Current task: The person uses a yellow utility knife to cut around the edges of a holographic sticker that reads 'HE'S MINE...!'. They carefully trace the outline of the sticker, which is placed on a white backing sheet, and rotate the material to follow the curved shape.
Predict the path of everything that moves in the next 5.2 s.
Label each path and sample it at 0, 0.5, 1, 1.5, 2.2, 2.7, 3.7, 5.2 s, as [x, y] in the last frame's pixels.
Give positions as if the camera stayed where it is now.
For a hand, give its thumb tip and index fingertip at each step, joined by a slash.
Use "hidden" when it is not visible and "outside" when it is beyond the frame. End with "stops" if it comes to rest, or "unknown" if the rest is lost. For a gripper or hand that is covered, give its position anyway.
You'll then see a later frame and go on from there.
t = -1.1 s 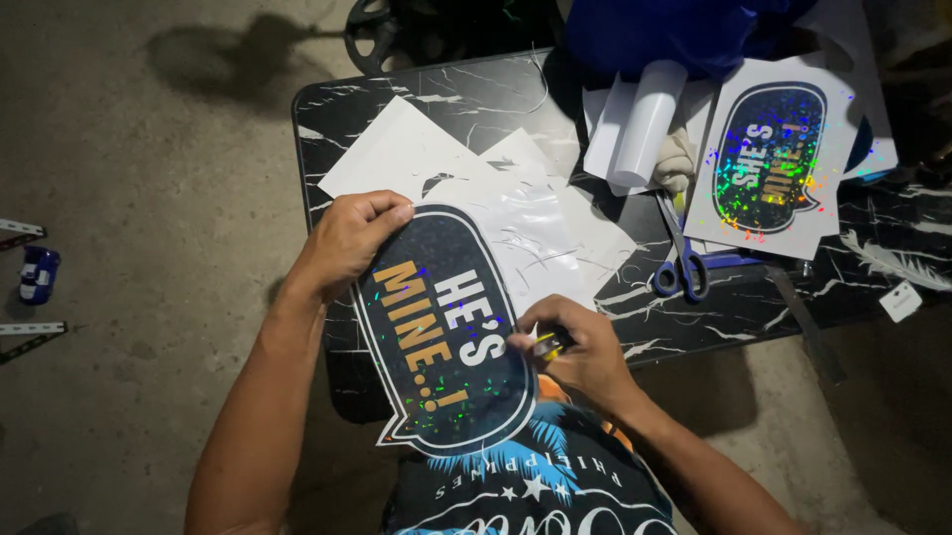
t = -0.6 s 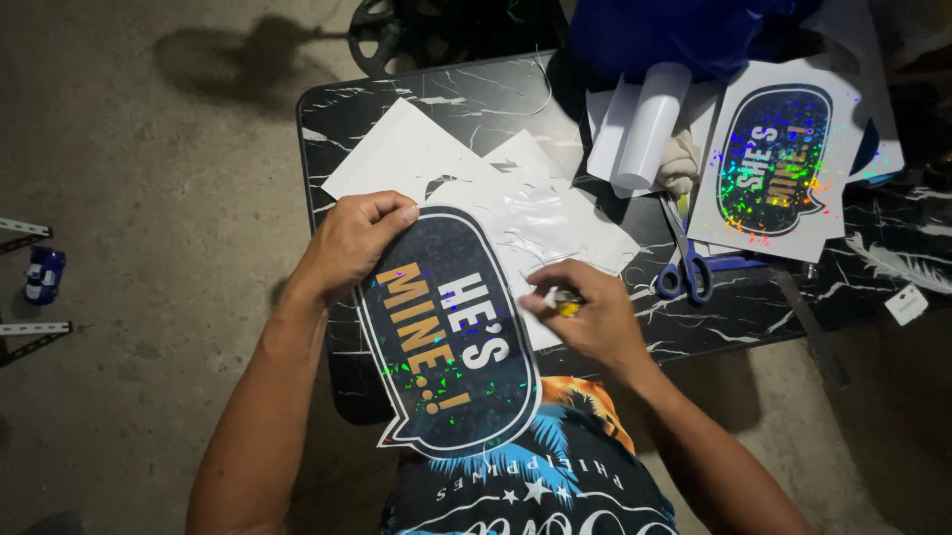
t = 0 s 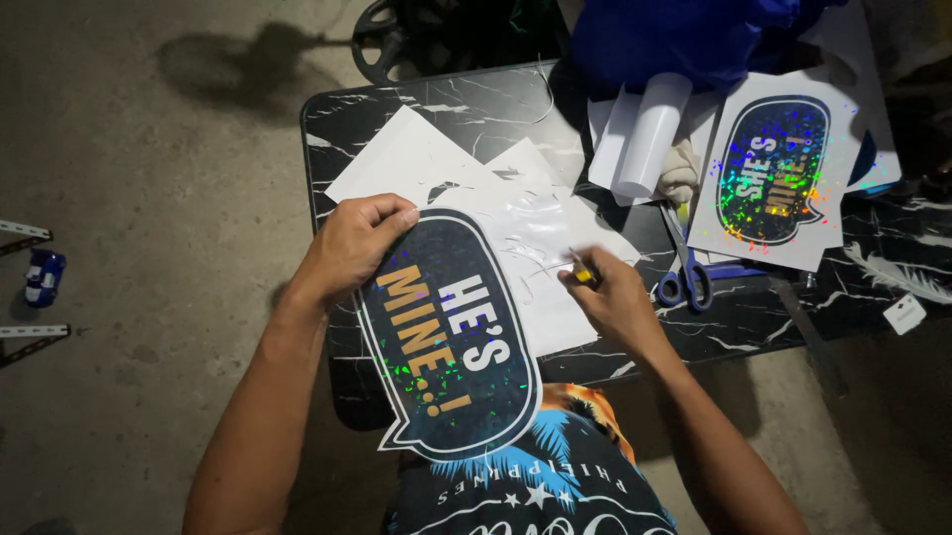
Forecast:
holographic 'HE'S MINE..!' speech bubble sticker: [448, 333] [497, 290] [617, 435] [570, 385] [439, 337] stops
yellow and black utility knife: [586, 275] [654, 309] [877, 408] [790, 386] [569, 288] [556, 279] [545, 253] [578, 272]
left hand: [413, 216]/[420, 224] [375, 238]/[390, 234] [438, 456]/[455, 388] [384, 354]/[393, 334] [433, 214]/[464, 199] [447, 212]/[478, 197] [455, 216]/[486, 205] [449, 220]/[479, 207]
right hand: [562, 276]/[570, 262] [612, 300]/[613, 271] [792, 388]/[793, 342] [704, 367]/[714, 328] [558, 303]/[547, 265] [545, 293]/[534, 256] [545, 263]/[522, 222] [574, 272]/[569, 227]

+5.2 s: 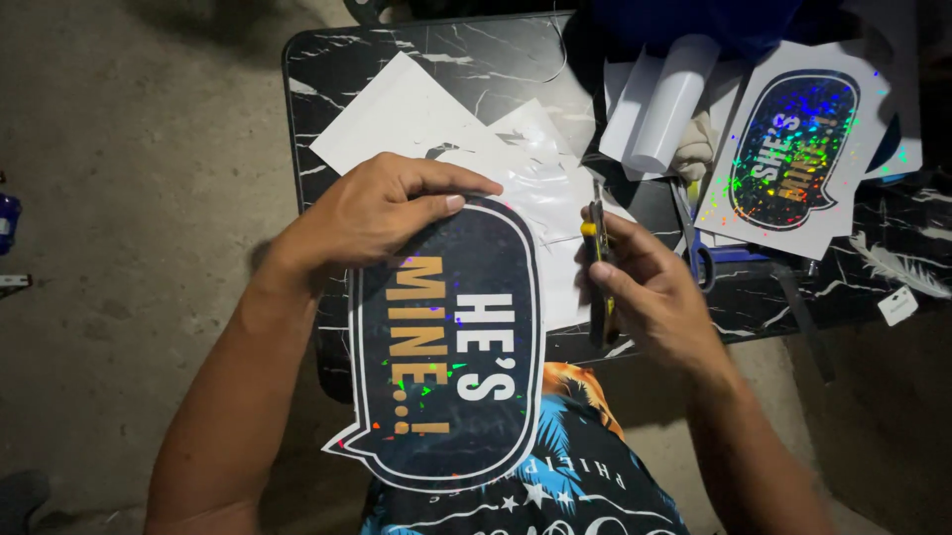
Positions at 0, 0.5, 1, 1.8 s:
yellow and black utility knife: [598, 270] [596, 290] [590, 298] [569, 302]
right hand: [595, 271]/[591, 218] [602, 296]/[582, 270] [594, 299]/[573, 272] [582, 310]/[559, 263]

